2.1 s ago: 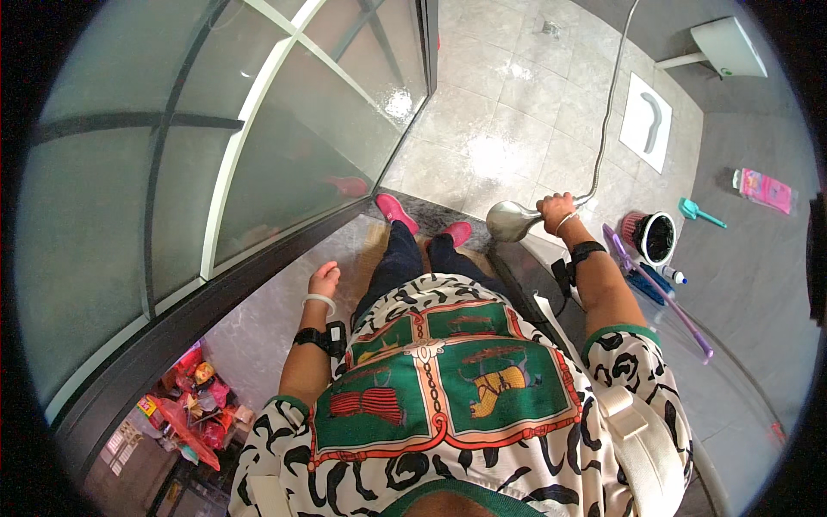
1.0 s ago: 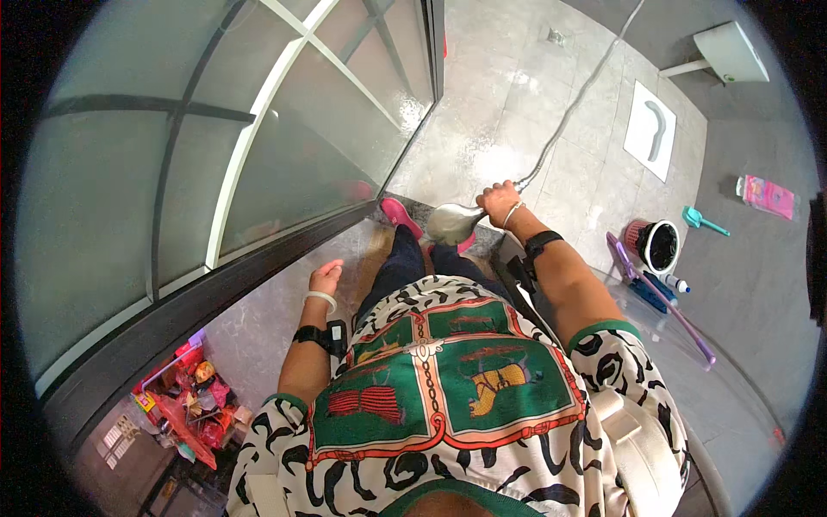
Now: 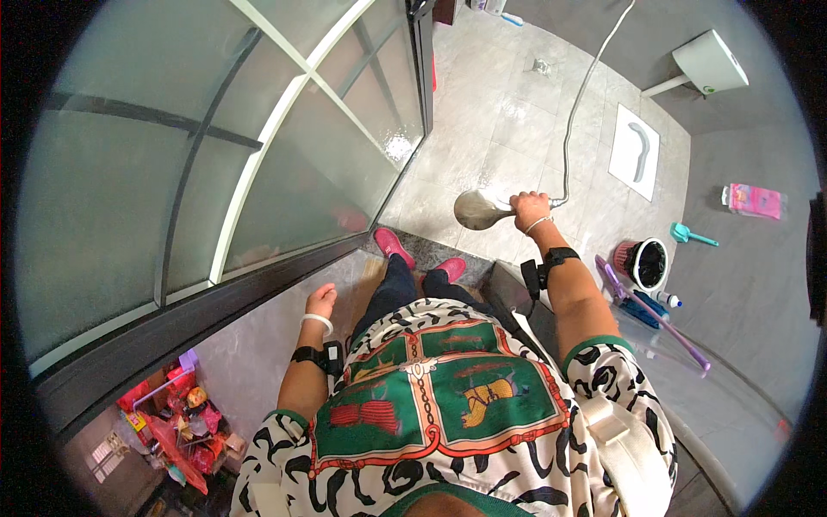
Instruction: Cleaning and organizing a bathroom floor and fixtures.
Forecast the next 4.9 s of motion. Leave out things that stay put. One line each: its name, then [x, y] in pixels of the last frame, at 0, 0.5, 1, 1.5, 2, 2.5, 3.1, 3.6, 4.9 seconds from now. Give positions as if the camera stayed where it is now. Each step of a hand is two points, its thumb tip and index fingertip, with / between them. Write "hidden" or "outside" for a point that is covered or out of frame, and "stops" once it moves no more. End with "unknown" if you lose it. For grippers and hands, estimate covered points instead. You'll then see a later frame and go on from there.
silver handheld shower head: [486, 209] [505, 209] [545, 227] [550, 217] [556, 207] [552, 202] [564, 187] [546, 175] [492, 104]
left hand: [334, 292]/[334, 287] [335, 282]/[335, 277] [333, 274]/[332, 269] [336, 272]/[335, 266] [353, 229]/[354, 225] [368, 189]/[371, 186] [375, 175]/[377, 172] [375, 169]/[377, 167] [354, 201]/[355, 198]
right hand: [521, 210]/[519, 207] [539, 215]/[537, 212] [573, 235]/[572, 232] [576, 229]/[574, 227] [579, 228]/[578, 225] [577, 221]/[577, 218] [587, 209]/[586, 206] [574, 190]/[572, 188] [525, 110]/[522, 108]

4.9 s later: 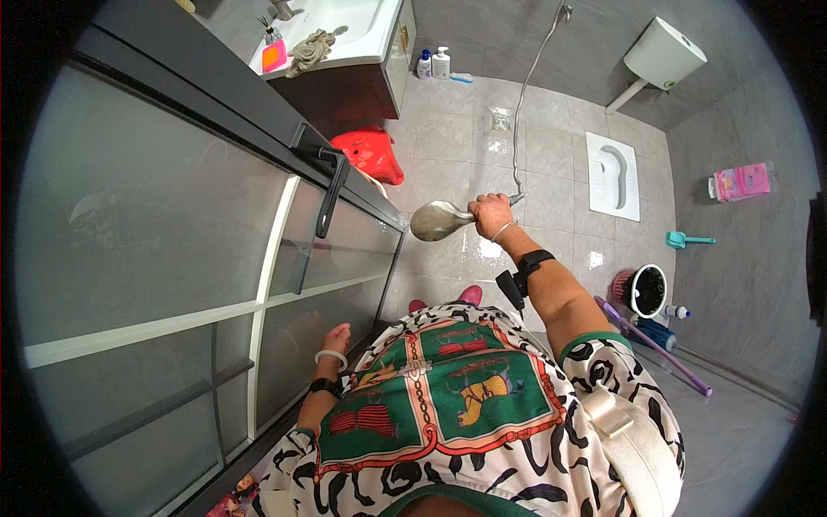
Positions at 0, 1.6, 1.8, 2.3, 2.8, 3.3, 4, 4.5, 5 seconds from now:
silver handheld shower head: [446, 220] [526, 212] [527, 209] [545, 190] [593, 165] [667, 194] [690, 260] [696, 314] [703, 336]
left hand: [347, 330]/[348, 325] [354, 309]/[355, 306] [364, 294]/[364, 292] [389, 260]/[388, 257] [428, 176]/[428, 175] [420, 162]/[420, 160] [444, 151]/[444, 151] [460, 144]/[460, 145] [465, 144]/[463, 146]
right hand: [479, 216]/[476, 215] [553, 230]/[553, 228] [558, 225]/[555, 223] [569, 213]/[568, 209] [598, 192]/[601, 192] [639, 203]/[643, 204] [662, 253]/[666, 256] [672, 291]/[676, 299] [680, 312]/[683, 321]

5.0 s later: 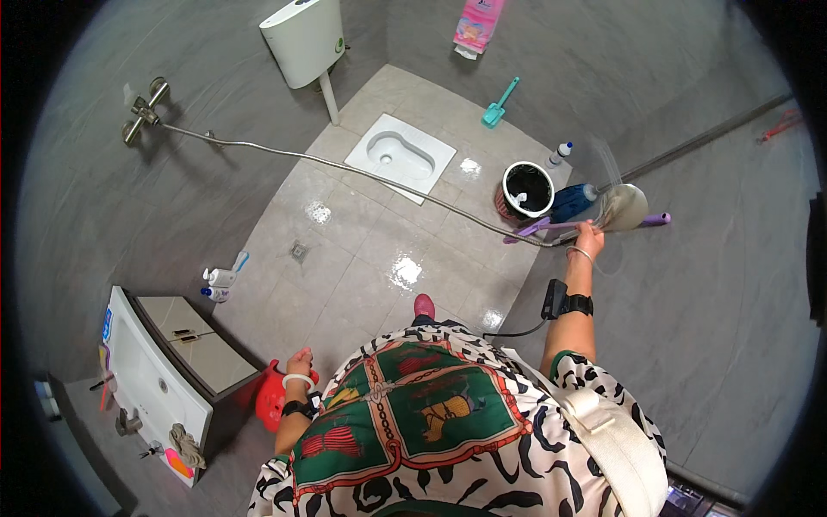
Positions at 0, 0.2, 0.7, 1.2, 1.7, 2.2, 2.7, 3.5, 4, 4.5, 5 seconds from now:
silver handheld shower head: [618, 211] [618, 211] [630, 212] [622, 231] [608, 271] [614, 281] [563, 337] [561, 288] [547, 227] [553, 199] [544, 192]
left hand: [310, 352]/[310, 350] [311, 349]/[311, 347] [313, 355]/[313, 351] [314, 354]/[316, 352] [314, 351]/[314, 348] [308, 353]/[310, 351] [304, 365]/[305, 362] [308, 367]/[307, 364] [313, 371]/[312, 367] [321, 368]/[324, 368] [321, 364]/[330, 368]
right hand: [579, 223]/[589, 225] [579, 224]/[589, 225] [589, 223]/[598, 223] [585, 238]/[593, 239] [576, 274]/[581, 277] [581, 286]/[586, 289] [539, 338]/[540, 341] [535, 303]/[536, 303] [517, 253]/[523, 248] [527, 226]/[534, 221] [523, 220]/[528, 215]

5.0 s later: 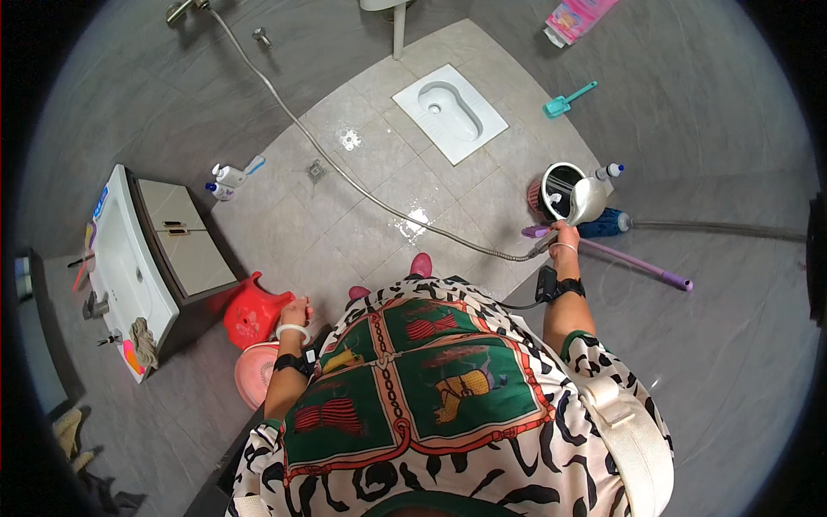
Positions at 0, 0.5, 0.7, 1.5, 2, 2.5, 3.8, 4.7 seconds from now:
silver handheld shower head: [585, 204] [581, 186] [586, 171] [600, 125] [592, 120] [556, 119] [437, 124] [360, 242]
left hand: [302, 295]/[309, 301] [309, 303]/[312, 305] [308, 307]/[311, 308] [309, 313]/[314, 316] [311, 313]/[316, 316] [314, 316]/[318, 316] [318, 319]/[322, 321] [322, 349]/[327, 348]
right hand: [554, 223]/[560, 220] [553, 208]/[557, 203] [556, 189]/[562, 186] [563, 146]/[571, 146] [554, 144]/[563, 139] [533, 157]/[538, 155] [451, 170]/[454, 166] [396, 234]/[393, 232]

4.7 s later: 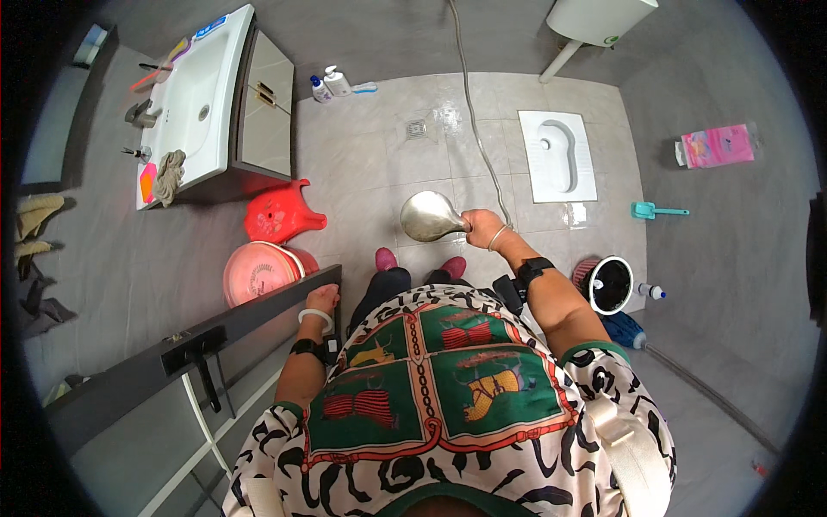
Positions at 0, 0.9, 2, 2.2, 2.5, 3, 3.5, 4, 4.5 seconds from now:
silver handheld shower head: [435, 217] [611, 254] [617, 207] [620, 188] [622, 159] [598, 81] outside outside hidden
left hand: [334, 287]/[339, 289] [343, 264]/[346, 268] outside outside outside outside outside outside unknown
right hand: [471, 231]/[470, 227] [578, 263]/[581, 261] [583, 219]/[589, 219] [586, 205]/[593, 205] [589, 177]/[596, 177] [582, 99]/[580, 104] outside outside unknown

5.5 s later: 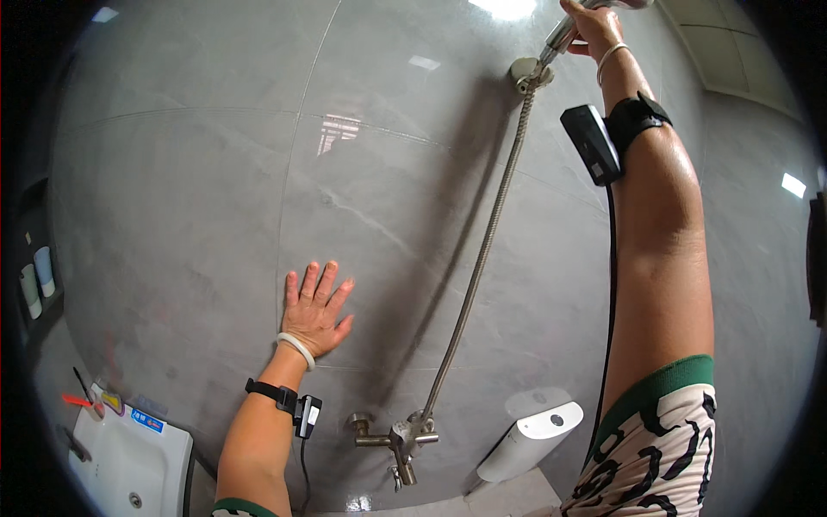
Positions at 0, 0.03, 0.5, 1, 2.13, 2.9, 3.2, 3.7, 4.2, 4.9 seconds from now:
silver handheld shower head: [588, 13] [585, 13] [590, 13] [614, 13] [576, 12] hidden hidden hidden hidden hidden
right hand: [563, 1]/[575, 9] [560, 2]/[572, 11] [565, 8]/[583, 14] [580, 11]/[586, 28] [555, 32]/[547, 44] unknown

